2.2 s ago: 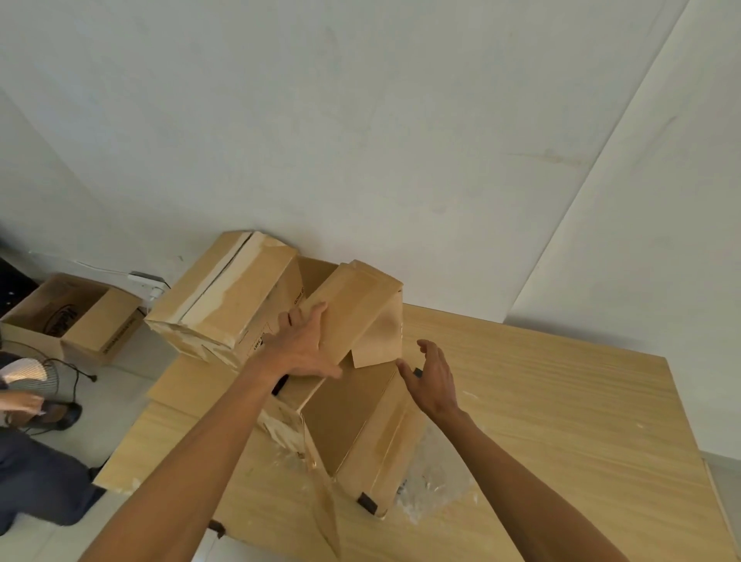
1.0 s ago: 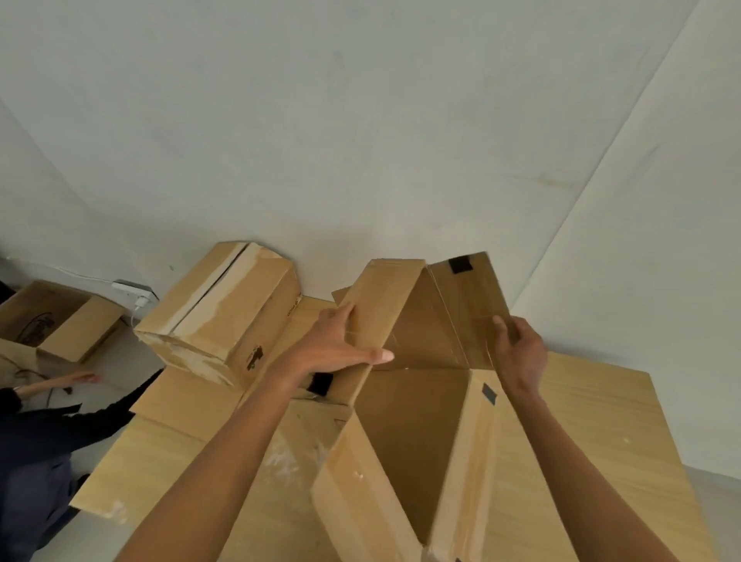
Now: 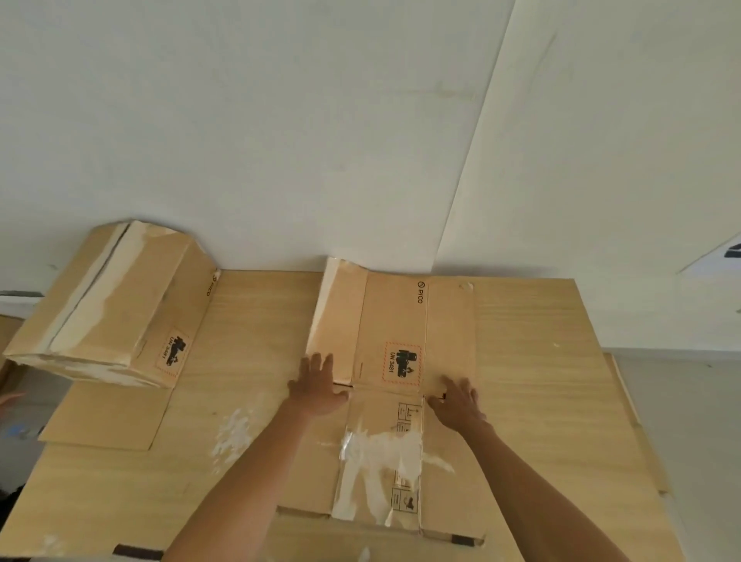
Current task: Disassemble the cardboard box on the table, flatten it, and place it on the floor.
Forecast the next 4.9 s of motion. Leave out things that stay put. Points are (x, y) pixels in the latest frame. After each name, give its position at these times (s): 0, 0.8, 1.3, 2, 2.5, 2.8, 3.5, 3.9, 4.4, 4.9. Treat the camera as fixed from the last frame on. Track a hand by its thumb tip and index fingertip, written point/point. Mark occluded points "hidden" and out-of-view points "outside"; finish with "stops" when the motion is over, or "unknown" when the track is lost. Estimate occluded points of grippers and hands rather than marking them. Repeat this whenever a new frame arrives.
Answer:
cardboard box with black tape: (391, 400) (400, 409) (443, 399) (729, 447) outside outside (606, 433) (606, 430) (625, 423) (625, 423)
left hand: (351, 393)/(327, 353) (341, 383)/(306, 376) (373, 365)/(362, 358) (625, 400)/(609, 396) (707, 411)/(691, 401) (667, 408)/(656, 399) (560, 423)/(538, 406) (566, 427)/(541, 413) (594, 441)/(570, 414) outside/(700, 392)
right hand: (427, 397)/(445, 375) (464, 386)/(477, 381) (502, 364)/(508, 361) outside outside outside (599, 438)/(604, 418) (596, 441)/(600, 419) (621, 438)/(623, 418) outside

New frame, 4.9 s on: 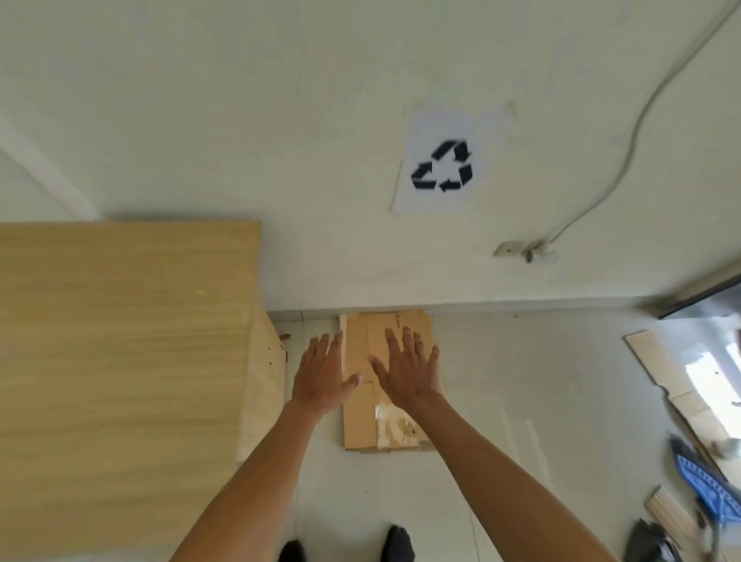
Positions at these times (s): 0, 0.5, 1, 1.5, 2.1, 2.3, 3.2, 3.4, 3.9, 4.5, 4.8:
left hand: (362, 371)/(335, 329) outside outside outside outside outside outside outside outside outside outside
right hand: (370, 356)/(389, 328) (37, 312)/(91, 278) outside outside outside outside outside outside outside outside outside

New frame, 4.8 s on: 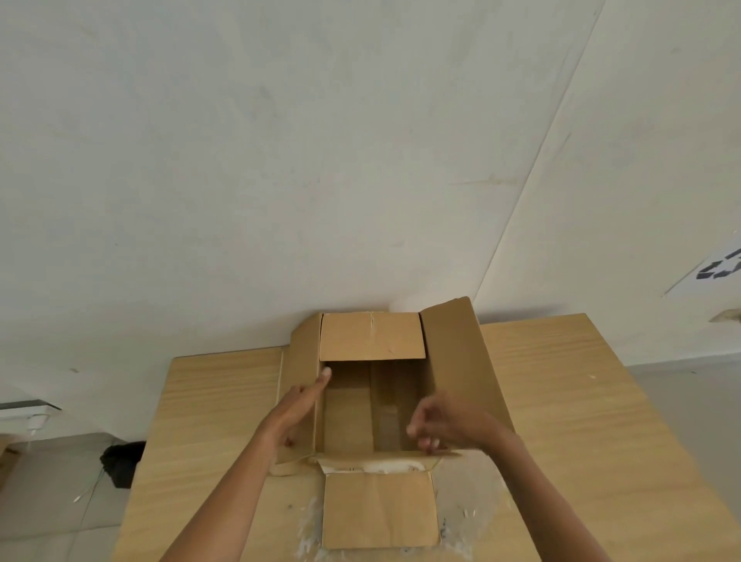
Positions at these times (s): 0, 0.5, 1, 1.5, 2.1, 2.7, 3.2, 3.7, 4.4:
cardboard box with white shipping label: (373, 400) (397, 440) (396, 425) (399, 464) (390, 433) (352, 430) (340, 446) (321, 478) (374, 484)
left hand: (333, 369)/(308, 381) (351, 497)/(322, 392) (342, 495)/(322, 390) (312, 504)/(335, 393) (339, 430)/(342, 368) (360, 391)/(394, 354) (319, 422)/(329, 395) (265, 426)/(272, 375) (315, 485)/(296, 453)
right hand: (407, 432)/(410, 432) (393, 440)/(399, 427) (433, 356)/(447, 316) (473, 413)/(485, 389) (502, 389)/(493, 365) (461, 408)/(451, 409) (403, 487)/(398, 494) (377, 523)/(404, 516) (370, 474)/(403, 460)

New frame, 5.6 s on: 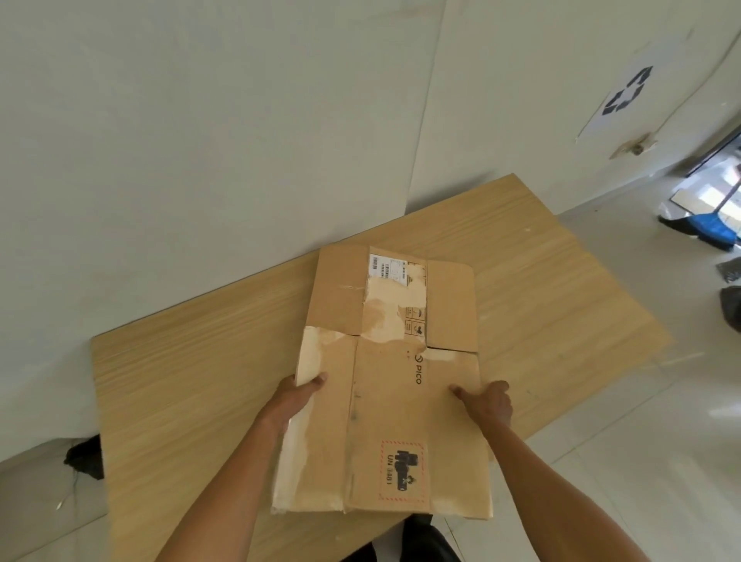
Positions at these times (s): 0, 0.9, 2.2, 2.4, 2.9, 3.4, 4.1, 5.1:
cardboard box with white shipping label: (388, 380) (420, 366) (483, 323) (521, 305) (620, 265) (660, 217) (598, 253) (546, 289)
left hand: (331, 369)/(320, 374) (357, 359)/(350, 360) (423, 343)/(413, 339) (445, 330)/(441, 324) (560, 273)/(556, 270) (611, 218)/(605, 217) (576, 270)/(565, 268) (532, 305)/(511, 306)
right hand: (450, 389)/(488, 396) (485, 337)/(488, 334) (537, 259)/(537, 243) (579, 244)/(582, 228) (678, 209)/(675, 197) (707, 176)/(705, 168) (614, 224)/(614, 221) (561, 278)/(568, 265)

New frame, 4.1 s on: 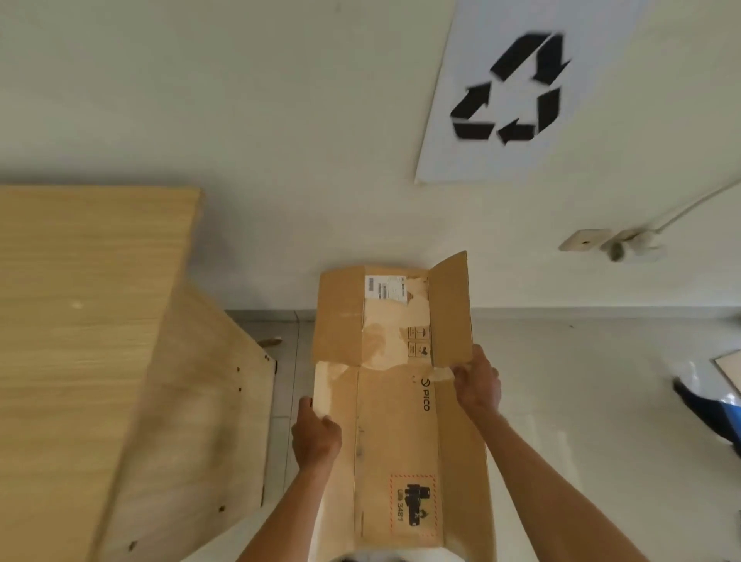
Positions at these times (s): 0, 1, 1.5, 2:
left hand: (322, 419)/(314, 405) (362, 423)/(338, 409) (370, 425)/(340, 411) (388, 448)/(375, 407)
right hand: (460, 366)/(462, 361) (430, 404)/(454, 389) (388, 424)/(414, 394) (391, 428)/(407, 404)

